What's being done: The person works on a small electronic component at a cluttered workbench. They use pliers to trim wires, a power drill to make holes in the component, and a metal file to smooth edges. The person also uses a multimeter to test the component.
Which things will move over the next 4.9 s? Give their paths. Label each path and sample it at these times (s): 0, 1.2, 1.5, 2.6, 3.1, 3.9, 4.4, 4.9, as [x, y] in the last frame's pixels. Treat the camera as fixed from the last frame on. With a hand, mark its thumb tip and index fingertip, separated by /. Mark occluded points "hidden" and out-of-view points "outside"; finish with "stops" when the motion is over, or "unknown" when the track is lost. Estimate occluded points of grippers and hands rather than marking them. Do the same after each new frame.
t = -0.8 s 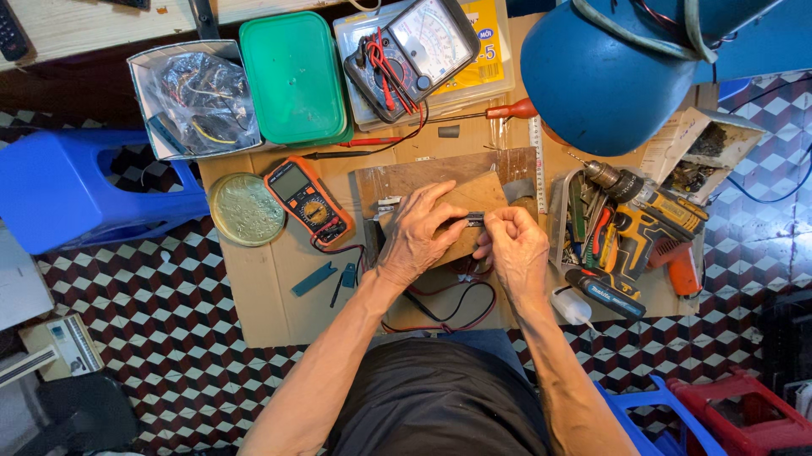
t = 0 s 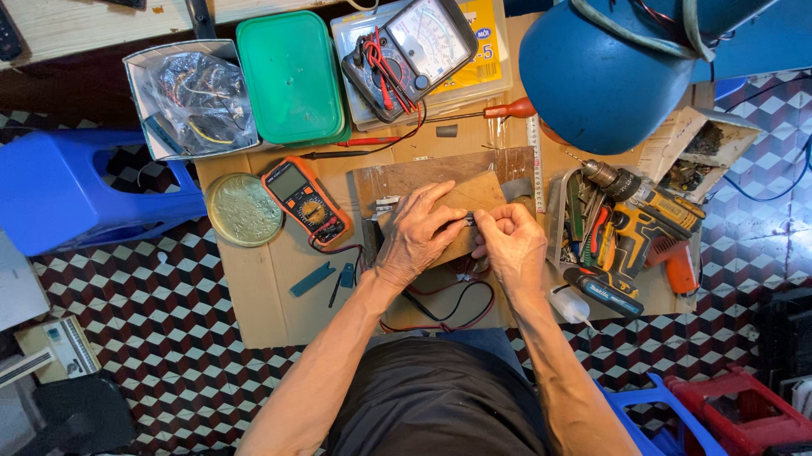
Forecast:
yellow and black cordless drill: [642, 224] [642, 224] [642, 224] [643, 224] [734, 338] [607, 260] [600, 256] [594, 252]
small black and metal component: [471, 220] [472, 216] [471, 215] [465, 212] [479, 206] [487, 205] stops
left hand: [460, 226]/[458, 212] [467, 209]/[452, 191] [464, 207]/[445, 186] [460, 207]/[445, 173] [471, 199]/[458, 166] [478, 197]/[465, 165] stops
right hand: [479, 212]/[485, 221] [476, 205]/[485, 217] [475, 204]/[483, 216] [614, 227]/[614, 222] [675, 339]/[682, 301] [572, 286]/[590, 249] [563, 278]/[579, 246] [549, 273]/[574, 249]

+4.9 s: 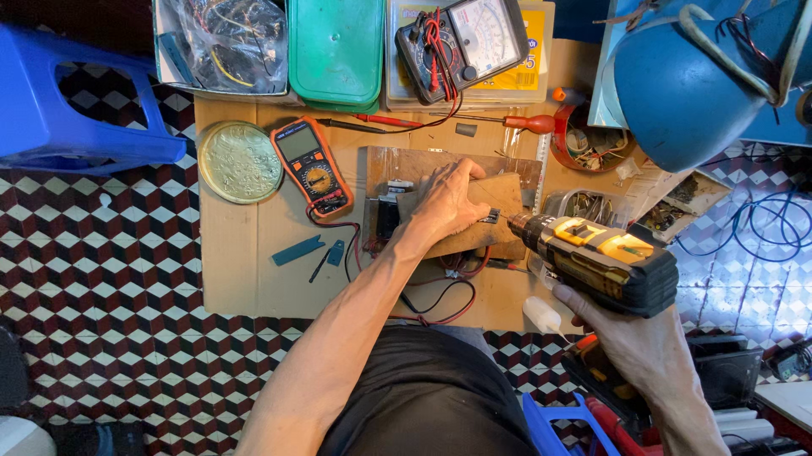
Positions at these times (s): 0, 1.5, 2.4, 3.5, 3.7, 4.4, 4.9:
yellow and black cordless drill: [603, 275] [589, 251] [588, 247] stops
right hand: [552, 288]/[571, 270] [549, 268]/[562, 242] [550, 266]/[561, 241] [548, 265]/[561, 238] stops

